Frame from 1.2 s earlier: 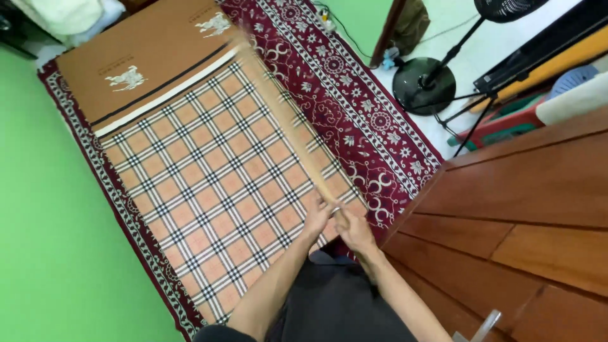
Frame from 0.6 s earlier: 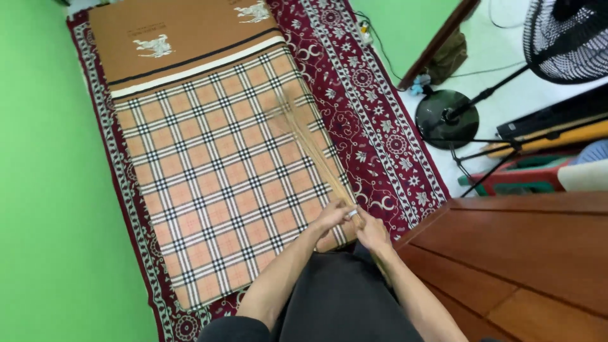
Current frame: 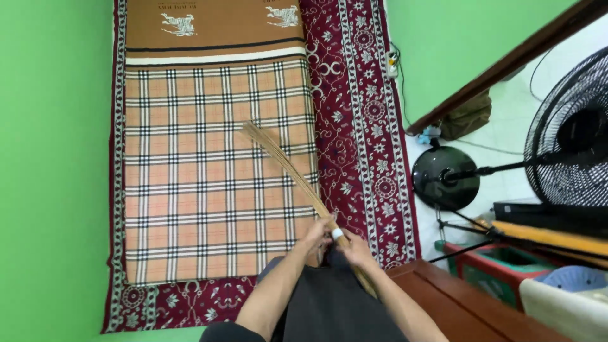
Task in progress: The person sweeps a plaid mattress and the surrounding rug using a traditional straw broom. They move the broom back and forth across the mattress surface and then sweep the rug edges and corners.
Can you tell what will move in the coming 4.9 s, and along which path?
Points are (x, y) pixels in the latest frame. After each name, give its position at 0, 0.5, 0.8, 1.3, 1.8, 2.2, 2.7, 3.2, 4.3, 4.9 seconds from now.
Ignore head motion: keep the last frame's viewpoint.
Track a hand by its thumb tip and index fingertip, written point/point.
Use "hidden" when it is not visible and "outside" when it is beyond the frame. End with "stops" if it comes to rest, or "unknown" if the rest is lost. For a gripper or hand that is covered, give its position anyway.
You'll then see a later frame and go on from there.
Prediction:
straw broom: (315, 200) (336, 142) (282, 145) (348, 84) (268, 33) (334, 46) outside outside outside outside
left hand: (334, 216)/(329, 218) (355, 172)/(341, 160) (311, 164)/(298, 160) (364, 92)/(365, 102) (297, 53)/(282, 56) (360, 64)/(346, 68) outside outside outside outside
right hand: (335, 245)/(339, 228) (360, 197)/(363, 175) (327, 183)/(320, 163) (365, 118)/(370, 108) (305, 76)/(304, 57) (349, 70)/(349, 66) outside outside outside outside

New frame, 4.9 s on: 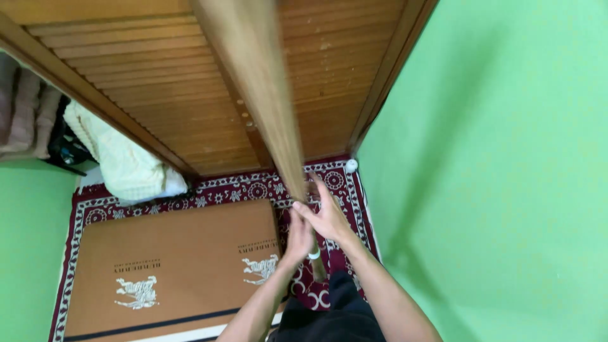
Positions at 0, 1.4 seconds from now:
straw broom: (291, 171) (380, 97)
left hand: (314, 212)/(309, 200) (376, 98)/(378, 101)
right hand: (295, 205)/(311, 171) (375, 96)/(379, 102)

